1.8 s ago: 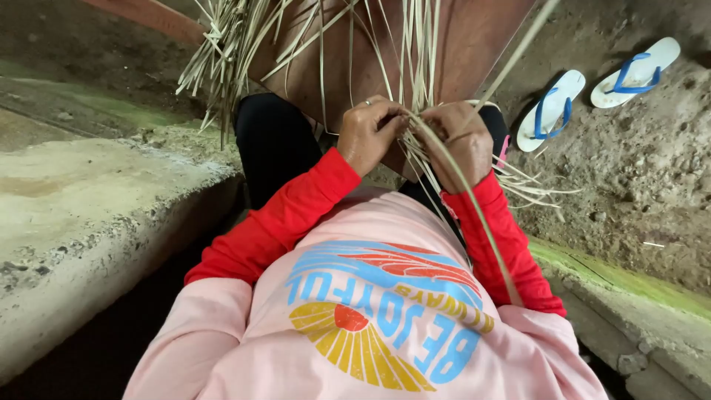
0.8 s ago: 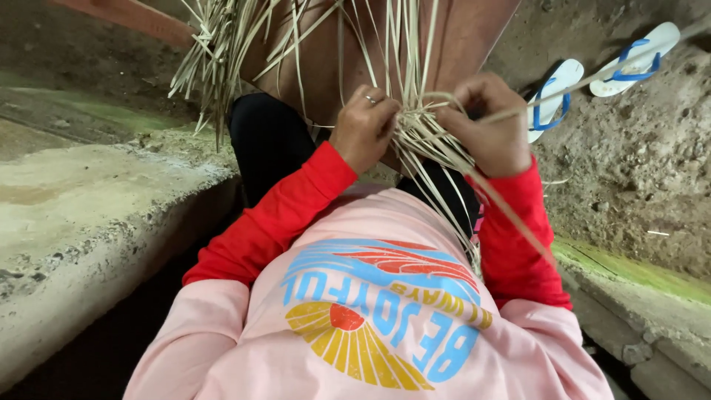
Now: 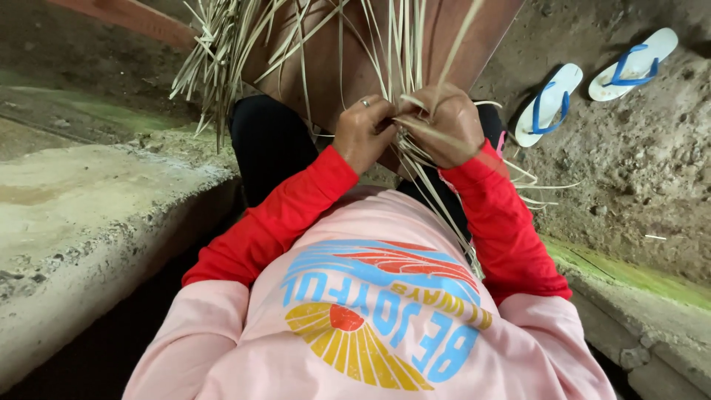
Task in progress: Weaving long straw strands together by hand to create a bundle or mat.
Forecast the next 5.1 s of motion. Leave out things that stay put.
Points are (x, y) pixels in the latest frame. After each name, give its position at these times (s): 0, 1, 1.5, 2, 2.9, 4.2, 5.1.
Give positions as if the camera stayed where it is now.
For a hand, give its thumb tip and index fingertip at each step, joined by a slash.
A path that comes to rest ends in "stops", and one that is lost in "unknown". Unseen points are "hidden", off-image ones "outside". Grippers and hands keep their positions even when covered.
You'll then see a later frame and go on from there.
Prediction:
right hand: (380, 119)/(393, 112) (407, 134)/(411, 142) (394, 135)/(396, 137) (416, 135)/(426, 125) (405, 127)/(408, 128) (406, 116)/(408, 103) (403, 135)/(408, 135)

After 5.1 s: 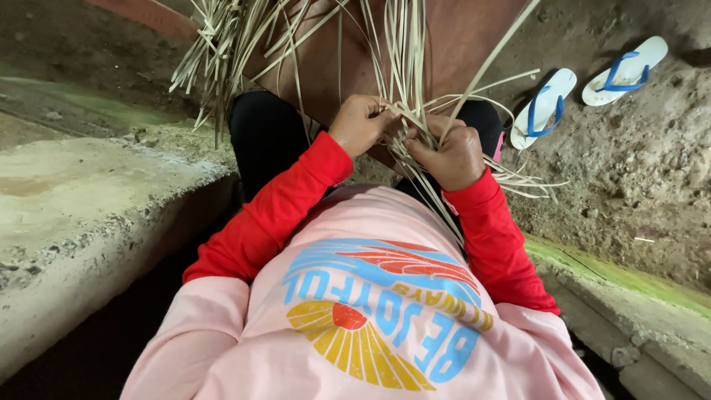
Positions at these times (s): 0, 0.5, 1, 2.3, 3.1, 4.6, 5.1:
partly woven straw bundle: (403, 124) (410, 126) (409, 131) (411, 133) (413, 128) (411, 129) (408, 140)
left hand: (398, 114)/(400, 119) (402, 125)/(402, 123) (398, 126)/(405, 120) (415, 132)/(411, 128) (406, 128)/(410, 121) (409, 124)/(408, 123) (405, 108)/(409, 120)
right hand: (404, 133)/(408, 134) (424, 133)/(431, 123) (409, 131)/(409, 119) (407, 140)/(418, 131) (422, 133)/(429, 121) (460, 204)/(467, 185) (426, 180)/(423, 183)

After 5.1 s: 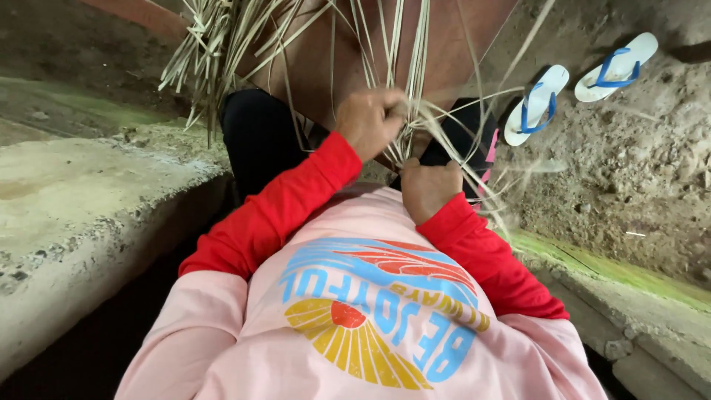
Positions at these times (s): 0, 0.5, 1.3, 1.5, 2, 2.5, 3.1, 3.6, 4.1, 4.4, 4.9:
partly woven straw bundle: (402, 139) (398, 143) (403, 128) (398, 128) (403, 128) (410, 130) (410, 134) (402, 123) (406, 120) (398, 117) (415, 108)
left hand: (399, 107)/(403, 120) (355, 65)/(362, 64) (409, 124)/(405, 119) (406, 122)/(400, 118) (408, 129)/(418, 124) (407, 135)/(414, 126) (409, 125)/(416, 135) (407, 127)/(406, 122) (410, 102)/(413, 94) (390, 73)/(403, 82) (394, 59)/(385, 88)
right hand: (421, 179)/(417, 181) (423, 180)/(418, 185) (419, 131)/(427, 138) (401, 154)/(402, 146) (418, 137)/(410, 131) (428, 134)/(435, 136) (578, 154)/(577, 161) (446, 128)/(432, 128) (409, 142)/(426, 125) (388, 137)/(406, 138) (407, 137)/(406, 147)

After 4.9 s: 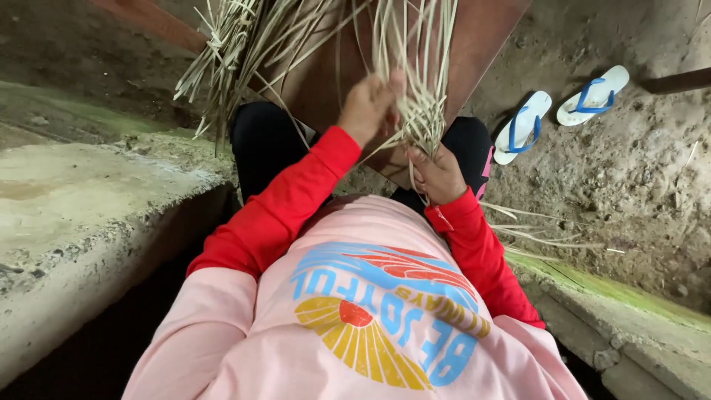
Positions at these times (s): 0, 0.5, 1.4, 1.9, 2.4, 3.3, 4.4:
partly woven straw bundle: (420, 120) (419, 120) (420, 126) (434, 137) (458, 126) (454, 139) (424, 111)
left hand: (404, 74)/(393, 101) (402, 102)/(399, 105) (402, 116)/(437, 109) (421, 98)/(481, 86) (440, 168)/(484, 71) (440, 2)/outside (412, 111)/(414, 110)
right hand: (412, 148)/(410, 158) (409, 142)/(405, 151) (404, 146)/(405, 157) (424, 164)/(424, 176) (448, 154)/(446, 167) (435, 172)/(441, 189) (420, 130)/(420, 122)

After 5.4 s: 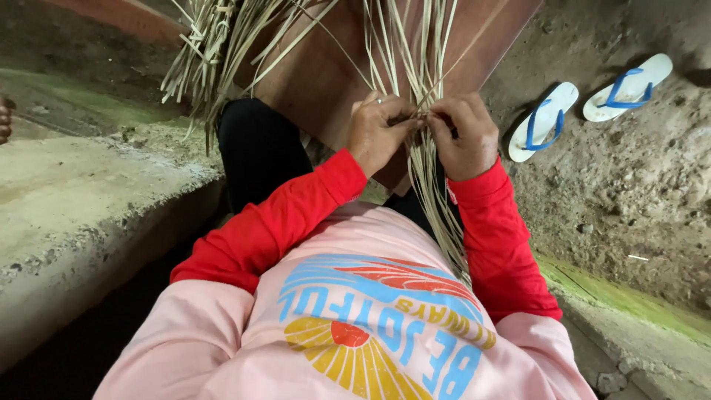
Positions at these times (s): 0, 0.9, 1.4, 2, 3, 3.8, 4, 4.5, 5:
left hand: (423, 126)/(419, 119) (411, 104)/(416, 112) (407, 129)/(412, 123) (406, 126)/(411, 123) (407, 126)/(410, 120) (405, 131)/(405, 124) (405, 132)/(403, 121) (407, 128)/(405, 125) (413, 122)/(400, 116)
right hand: (433, 111)/(433, 105) (418, 126)/(416, 121) (422, 127)/(424, 120) (413, 131)/(420, 123) (426, 113)/(431, 106) (407, 126)/(417, 119) (410, 124)/(420, 119) (411, 120)/(419, 118) (411, 119)/(418, 124)

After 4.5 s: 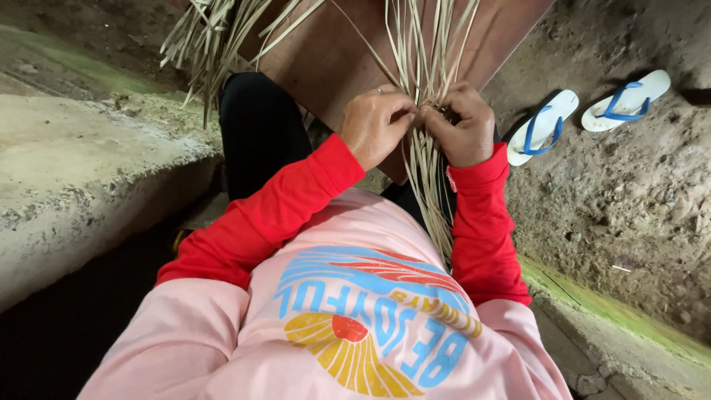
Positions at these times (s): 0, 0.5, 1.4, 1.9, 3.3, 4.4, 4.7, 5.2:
left hand: (415, 116)/(413, 112) (421, 110)/(409, 103) (411, 107)/(411, 106) (400, 102)/(412, 100) (411, 106)/(415, 100) (414, 102)/(419, 94) (413, 107)/(418, 99) (417, 110)/(422, 102)
right hand: (420, 107)/(429, 106) (421, 105)/(427, 112) (414, 95)/(427, 94) (419, 101)/(417, 90) (430, 108)/(432, 100) (419, 99)/(416, 99) stops

